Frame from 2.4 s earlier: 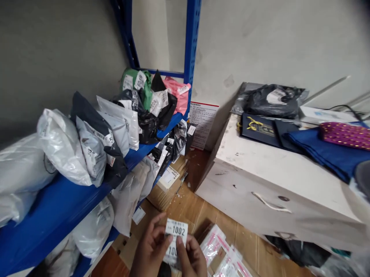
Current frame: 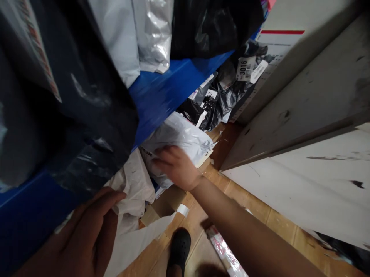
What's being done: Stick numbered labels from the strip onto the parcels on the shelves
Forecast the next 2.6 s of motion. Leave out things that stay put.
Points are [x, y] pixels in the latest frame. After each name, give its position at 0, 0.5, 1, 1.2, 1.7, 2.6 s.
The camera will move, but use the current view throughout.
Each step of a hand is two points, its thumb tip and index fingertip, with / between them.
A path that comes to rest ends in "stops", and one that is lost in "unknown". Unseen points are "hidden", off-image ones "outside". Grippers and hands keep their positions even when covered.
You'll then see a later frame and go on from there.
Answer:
pale blue-grey poly mailer: [179, 144] [177, 144] [179, 158] stops
off-white padded mailer: hidden hidden [154, 164] [141, 180] stops
right hand: [161, 159]/[156, 159] [152, 158]/[147, 151] [167, 172]/[159, 169] [204, 245]/[190, 221] unknown

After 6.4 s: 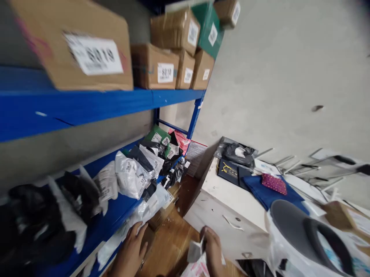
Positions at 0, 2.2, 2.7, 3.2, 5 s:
strip of numbered labels: [197, 252] [159, 221] [159, 219] [158, 218] [166, 227]
off-white padded mailer: hidden hidden hidden [145, 218] [152, 208]
left hand: [141, 240]/[147, 225] [144, 213]/[145, 214] unknown
right hand: [203, 227]/[203, 239] [161, 201]/[162, 201] unknown

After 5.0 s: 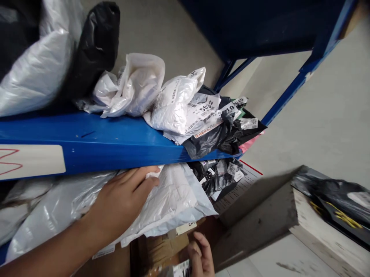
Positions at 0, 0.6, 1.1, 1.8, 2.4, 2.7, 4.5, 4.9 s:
strip of numbered labels: [181, 270] [176, 275] [174, 270] [148, 253] [157, 252] [158, 250] hidden [171, 261]
flat white poly mailer: [136, 219] hidden hidden hidden hidden hidden hidden [128, 221]
small glossy white parcel: [151, 177] [146, 181] [149, 190] [143, 201] [153, 202] [154, 202] [142, 200] [141, 185]
number label 1002: [182, 270] [177, 265] [176, 262] hidden hidden hidden hidden [172, 255]
left hand: [149, 184]/[155, 183] [167, 209]/[177, 205] [129, 232]/[151, 219] [101, 214]/[111, 212] [97, 214]/[106, 215] [100, 212]/[109, 214] [124, 239]/[130, 217] [112, 190]/[125, 178]
right hand: [193, 238]/[194, 233] [196, 234]/[197, 231] [195, 235]/[194, 232] [158, 205]/[165, 213] [166, 212]/[172, 215] [166, 210]/[173, 211] [144, 214]/[156, 206] [186, 219]/[190, 220]

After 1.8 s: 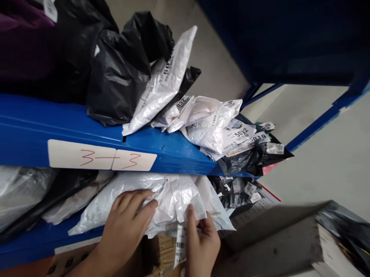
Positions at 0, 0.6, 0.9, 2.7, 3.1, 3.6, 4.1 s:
strip of numbered labels: [180, 246] [183, 249] [184, 248] hidden [197, 260] [197, 256] [202, 258]
off-white padded mailer: [205, 196] [205, 196] [205, 196] [205, 196] [205, 196] [185, 207] [188, 207]
flat white poly mailer: hidden hidden hidden hidden [173, 215] [151, 216] [151, 214]
small glossy white parcel: [176, 202] [178, 204] [178, 205] [175, 200] [179, 188] [166, 182] [159, 180]
left hand: [150, 205]/[156, 205] [146, 204]/[151, 206] [148, 203]/[153, 207] [166, 229]/[168, 212] [159, 188]/[169, 180] [155, 181]/[159, 172] [151, 177]/[151, 169]
right hand: [190, 208]/[191, 217] [193, 216]/[194, 220] [193, 214]/[195, 217] [180, 213]/[185, 208] [212, 226]/[213, 228] [205, 219]/[205, 219] [215, 228]/[212, 229]

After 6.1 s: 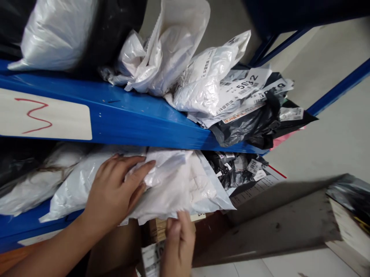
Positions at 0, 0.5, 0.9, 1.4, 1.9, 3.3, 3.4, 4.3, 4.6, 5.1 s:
strip of numbered labels: [153, 259] [174, 242] [171, 237] [153, 242] [172, 247] [166, 239] [154, 231] [191, 238] [190, 253] [183, 267]
pale blue-grey poly mailer: [215, 191] [215, 191] [215, 191] [215, 191] [190, 189] [191, 191] [184, 188] [216, 181] stops
off-white padded mailer: [198, 183] [179, 191] [177, 189] [172, 178] [167, 171] [166, 173] [167, 173] [178, 182] stops
flat white poly mailer: [165, 194] [156, 179] [158, 177] [160, 167] [153, 162] [153, 164] [150, 165] [139, 191] stops
small glossy white parcel: [165, 167] [162, 161] [164, 161] [166, 158] [161, 155] [160, 156] [162, 156] [174, 163] stops
number label 1003: hidden hidden hidden hidden hidden hidden hidden hidden [190, 255] [185, 243]
left hand: [138, 178]/[151, 163] [144, 182]/[147, 161] [145, 183]/[148, 163] [160, 188]/[157, 164] [153, 176]/[148, 149] [149, 179]/[152, 149] [152, 180]/[150, 150] [187, 244]/[187, 212] [191, 238]/[183, 227] [188, 235]/[191, 233]
right hand: [174, 218]/[170, 206] [190, 202]/[194, 202] [193, 199]/[196, 194] [173, 200]/[174, 180] [198, 198]/[201, 201] [193, 199]/[197, 200] [165, 200]/[179, 188] [219, 207]/[211, 204] [213, 220]/[208, 211] [193, 238]/[192, 227]

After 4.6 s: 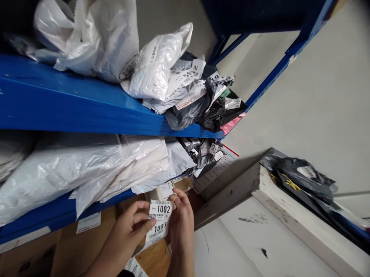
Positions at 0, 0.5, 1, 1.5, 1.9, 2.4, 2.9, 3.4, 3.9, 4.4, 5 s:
strip of numbered labels: [158, 228] [150, 241] [144, 217] [134, 220] [146, 215] [159, 199] [138, 207] [151, 200] [152, 195] [154, 202] [152, 195]
off-white padded mailer: [142, 171] [142, 171] [142, 171] [142, 171] [142, 171] [146, 169] [73, 197] stops
number label 1002: [161, 209] [161, 213] [188, 181] [169, 169] [169, 169] hidden hidden hidden hidden hidden hidden
number label 1003: [158, 229] [153, 221] [149, 214] [138, 213] [152, 187] hidden hidden hidden hidden hidden hidden
number label 1004: hidden [155, 232] [143, 230] [131, 227] [150, 203] [160, 179] [143, 192] [151, 172] [151, 168] [152, 169] hidden
left hand: [158, 216]/[153, 209] [156, 214]/[160, 213] [140, 208]/[146, 198] [138, 209]/[141, 210] [153, 187]/[156, 187] [156, 171]/[155, 171] [138, 196]/[142, 185] [147, 168]/[153, 173] [150, 169]/[154, 178] [153, 183]/[156, 184] [149, 170]/[155, 168]
right hand: [176, 196]/[175, 190] [159, 215]/[157, 206] [191, 187]/[191, 184] [143, 217]/[151, 194] [159, 187]/[156, 187] [162, 164]/[160, 167] [167, 161]/[162, 152] [145, 172]/[146, 171] [145, 168]/[149, 164] [155, 165]/[158, 167] [165, 157]/[159, 161]

